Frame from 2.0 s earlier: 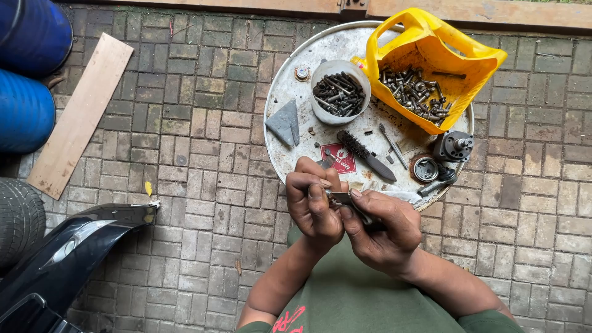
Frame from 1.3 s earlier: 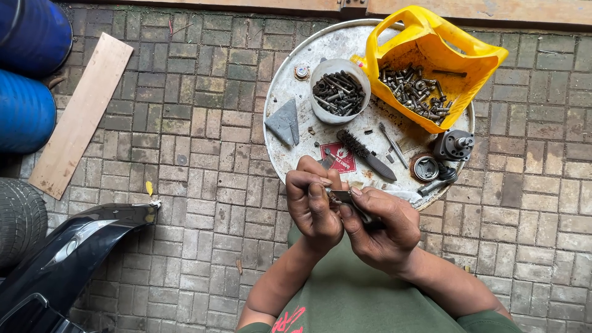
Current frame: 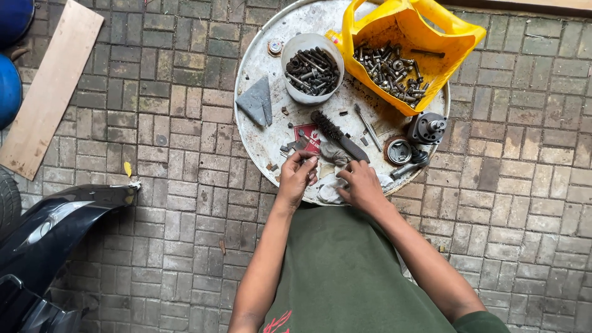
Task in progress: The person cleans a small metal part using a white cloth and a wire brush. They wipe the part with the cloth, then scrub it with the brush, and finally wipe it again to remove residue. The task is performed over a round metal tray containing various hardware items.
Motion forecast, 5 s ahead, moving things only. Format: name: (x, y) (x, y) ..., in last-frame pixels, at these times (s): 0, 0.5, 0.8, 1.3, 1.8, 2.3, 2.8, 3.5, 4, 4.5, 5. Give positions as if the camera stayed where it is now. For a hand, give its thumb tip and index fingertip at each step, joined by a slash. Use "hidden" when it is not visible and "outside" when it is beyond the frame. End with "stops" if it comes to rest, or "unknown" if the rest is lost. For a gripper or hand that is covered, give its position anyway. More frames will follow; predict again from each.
small metal part: (305, 165) (347, 172) (373, 180) (388, 158) (385, 149) (386, 168) (375, 164) (319, 172) (319, 165) (342, 180) (362, 201)
white cloth: (331, 189) (372, 160) (382, 162) (402, 137) (393, 121) (433, 148) (402, 149) (346, 180) (346, 180) (354, 176) (372, 168)
scraper blade with wrapped handle: (333, 154) (333, 154) (333, 154) hidden hidden hidden hidden hidden hidden (351, 151) (379, 138)
left hand: (314, 159)/(315, 155) (351, 175)/(350, 170) (374, 176)/(377, 178) (384, 149)/(383, 153) (383, 139)/(382, 143) (380, 160)/(389, 164) (366, 159)/(376, 163) (325, 175)/(322, 165) (326, 169)/(322, 160) (345, 184)/(344, 173) (362, 202)/(370, 197)
right hand: (341, 190)/(341, 180) (374, 165)/(372, 165) (386, 181)/(390, 177) (406, 152)/(406, 151) (404, 142)/(396, 144) (442, 178)/(433, 174) (395, 170)/(399, 173) (338, 145)/(344, 130) (335, 167)/(342, 161) (354, 156)/(358, 150) (370, 144)/(372, 142)

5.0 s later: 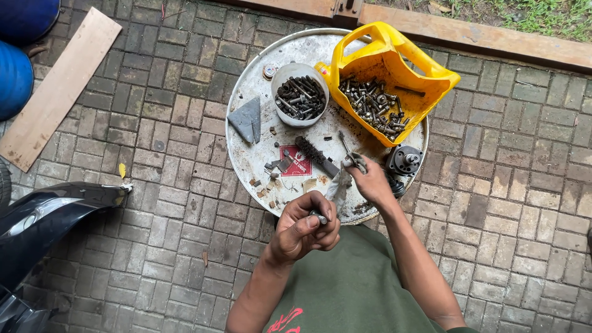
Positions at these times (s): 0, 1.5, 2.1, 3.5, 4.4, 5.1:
white cloth: (339, 190) (348, 183) stops
scraper blade with wrapped handle: (354, 163) (357, 229) (356, 229) (355, 226) (358, 228) (368, 222)
left hand: (318, 220)/(327, 216) (320, 220)/(315, 217) (318, 218)/(313, 217) (320, 215)/(316, 213) (317, 222)/(312, 218) (305, 217)/(307, 211)
right hand: (345, 167)/(348, 166) (347, 234)/(353, 214) (345, 232)/(349, 211) (349, 229)/(353, 211) (346, 231)/(353, 211) (358, 229)/(362, 219)

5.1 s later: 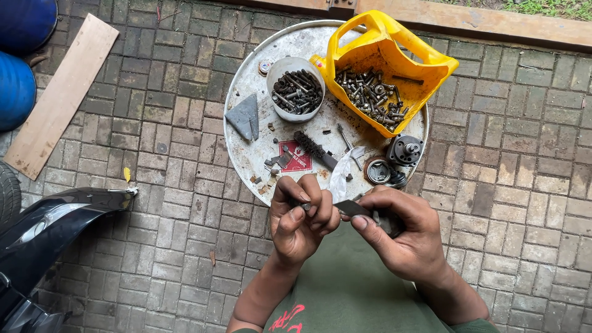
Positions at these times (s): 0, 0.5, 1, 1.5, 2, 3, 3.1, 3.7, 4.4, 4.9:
small metal part: (304, 206) (305, 211) (314, 210) (310, 201) (315, 200) (309, 206) stops
scraper blade with wrapped handle: (364, 213) (363, 221) (357, 228) (362, 210) (362, 209) (348, 219) stops
left hand: (300, 210)/(302, 203) (298, 212)/(304, 208) (307, 210)/(310, 207) (325, 203)/(312, 200) (307, 199)/(316, 197) (302, 203)/(299, 201) stops
right hand: (355, 220)/(358, 210) (351, 226)/(348, 201) (346, 232)/(341, 211) (352, 215)/(351, 191) (349, 214)/(346, 191) (336, 223)/(332, 202) (336, 224)/(332, 203) (335, 225)/(334, 206) stops

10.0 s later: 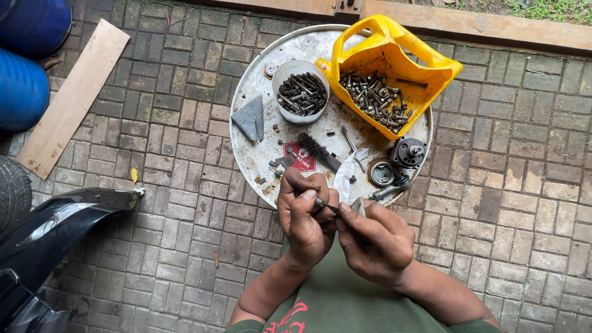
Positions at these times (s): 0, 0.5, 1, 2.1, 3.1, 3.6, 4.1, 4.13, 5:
small metal part: (319, 203) (318, 204) (322, 206) (330, 213) (342, 224) (308, 200) (282, 204) (281, 202) (259, 181)
white cloth: (347, 177) (347, 177) (347, 177) (347, 177) (347, 177) (347, 177) (347, 177) (347, 177) (232, 153)
scraper blade with wrapped handle: (353, 217) (353, 218) (355, 218) (364, 226) (377, 234) (373, 210) (331, 161) (324, 159) (242, 154)
left hand: (312, 193)/(307, 192) (312, 195)/(306, 194) (315, 196)/(308, 195) (323, 208)/(316, 207) (336, 216)/(329, 215) (301, 194)/(299, 193) (287, 201)/(282, 200) (287, 200)/(281, 198) (259, 175)/(261, 174)
right hand: (340, 219)/(346, 208) (339, 224)/(344, 212) (342, 221)/(347, 210) (353, 227)/(359, 214) (363, 237)/(372, 225) (361, 210)/(361, 198) (328, 151)/(335, 135) (331, 152)/(338, 136) (253, 177)/(255, 177)

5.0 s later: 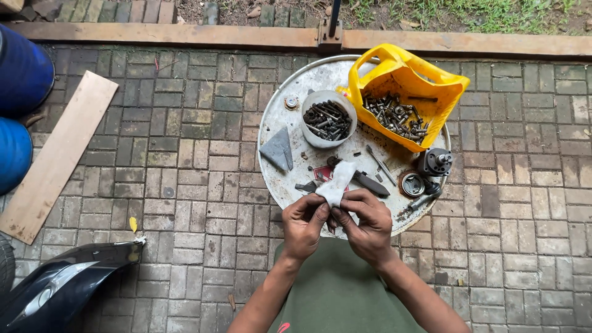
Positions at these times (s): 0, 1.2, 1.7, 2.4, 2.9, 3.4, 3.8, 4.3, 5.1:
small metal part: (329, 209) (296, 202) (305, 207) (309, 202) (311, 206) (311, 206) (326, 209) (361, 229) (370, 225)
white cloth: (336, 185) (336, 210) (344, 214) stops
black wire brush: (364, 180) (364, 180) (364, 180) (364, 180) (353, 171) (368, 171) (356, 188) (387, 189) (431, 208)
scraper blade with wrapped handle: (312, 186) (312, 186) (318, 186) (330, 183) stops
left hand: (328, 204)/(330, 202) (294, 193)/(291, 193) (299, 207)/(296, 205) (304, 203)/(314, 192) (311, 210)/(325, 205) (311, 211)/(320, 219) (333, 212)/(336, 208) (367, 237)/(364, 233) (379, 233)/(382, 231)
right hand: (335, 206)/(336, 206) (344, 210)/(349, 202) (326, 197)/(330, 185) (331, 193)/(337, 185) (360, 185)/(367, 164) (374, 190)/(380, 179) (354, 215)/(354, 211) (371, 212)/(378, 212) (402, 206)/(410, 210)

